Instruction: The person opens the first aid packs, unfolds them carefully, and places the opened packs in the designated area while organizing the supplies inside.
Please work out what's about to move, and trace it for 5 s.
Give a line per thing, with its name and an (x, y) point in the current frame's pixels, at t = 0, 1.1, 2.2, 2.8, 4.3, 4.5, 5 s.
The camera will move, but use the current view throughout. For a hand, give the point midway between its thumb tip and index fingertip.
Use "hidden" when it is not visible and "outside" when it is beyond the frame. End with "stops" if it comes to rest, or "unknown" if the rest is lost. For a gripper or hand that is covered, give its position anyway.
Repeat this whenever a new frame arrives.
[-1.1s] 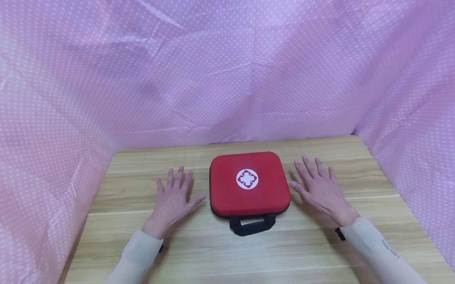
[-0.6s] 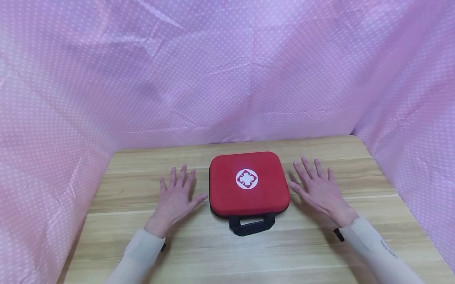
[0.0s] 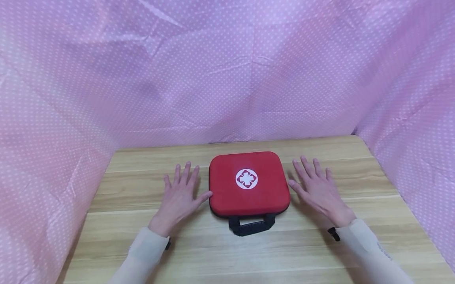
red first aid kit: (249, 185) (250, 185) (236, 188) stops
right hand: (292, 173) (277, 159) (273, 170) (268, 169) (277, 174) (278, 177) (278, 187)

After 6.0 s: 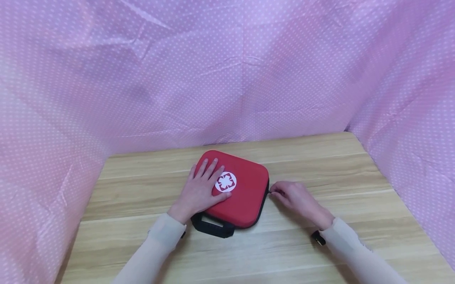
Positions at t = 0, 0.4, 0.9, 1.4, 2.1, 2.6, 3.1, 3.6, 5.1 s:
red first aid kit: (230, 189) (231, 190) (232, 189) (231, 189) (230, 187) (230, 181) (231, 180) (231, 181) (235, 179)
right hand: (272, 196) (272, 204) (271, 217) (270, 220) (269, 209) (273, 193) (274, 190) (275, 197) (266, 210)

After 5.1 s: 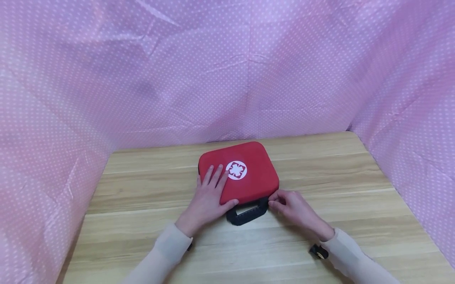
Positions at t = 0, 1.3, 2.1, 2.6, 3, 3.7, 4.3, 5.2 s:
red first aid kit: (238, 176) (241, 175) (238, 174) (230, 182) (229, 182) (231, 178) (234, 173) (235, 170)
left hand: (231, 189) (225, 192) (227, 179) (220, 199) (219, 204) (227, 199) (232, 193) (236, 189)
right hand: (269, 206) (276, 201) (277, 186) (269, 179) (268, 178) (270, 188) (272, 196) (269, 204)

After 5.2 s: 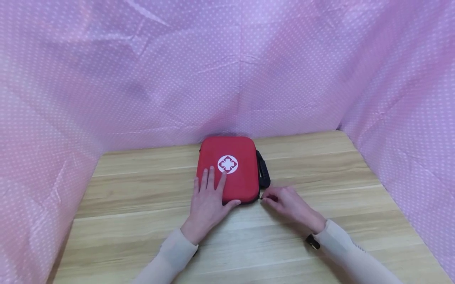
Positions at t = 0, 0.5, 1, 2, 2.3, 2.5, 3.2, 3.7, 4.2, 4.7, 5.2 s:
red first aid kit: (228, 170) (229, 171) (229, 171) (225, 180) (225, 179) (225, 179) stops
left hand: (229, 189) (226, 191) (222, 196) (216, 196) (217, 195) (217, 195) (223, 195) (226, 193) (228, 192) stops
right hand: (262, 203) (262, 206) (265, 203) (270, 178) (271, 181) (269, 187) (264, 201) (264, 204) (264, 207) (260, 213) (254, 215)

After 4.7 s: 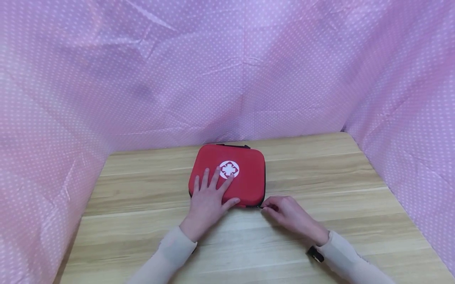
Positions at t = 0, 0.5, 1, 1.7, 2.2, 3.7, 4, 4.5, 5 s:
right hand: (263, 213) (256, 215) (253, 215) (261, 207) (261, 177) (260, 161) (265, 171) (270, 190) (265, 205)

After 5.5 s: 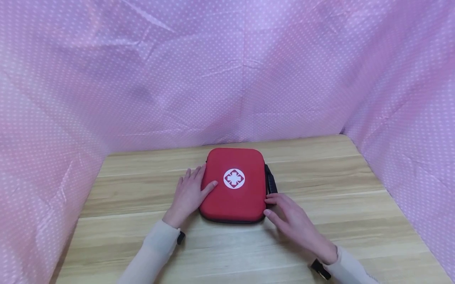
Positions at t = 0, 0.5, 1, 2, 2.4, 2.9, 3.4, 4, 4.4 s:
left hand: (208, 175) (215, 186) (225, 202) (221, 202) (222, 201) (220, 199) (226, 202) (251, 193) (247, 190)
right hand: (264, 208) (268, 177) (263, 162) (261, 158) (263, 155) (269, 144) (267, 141) (266, 142) (262, 141)

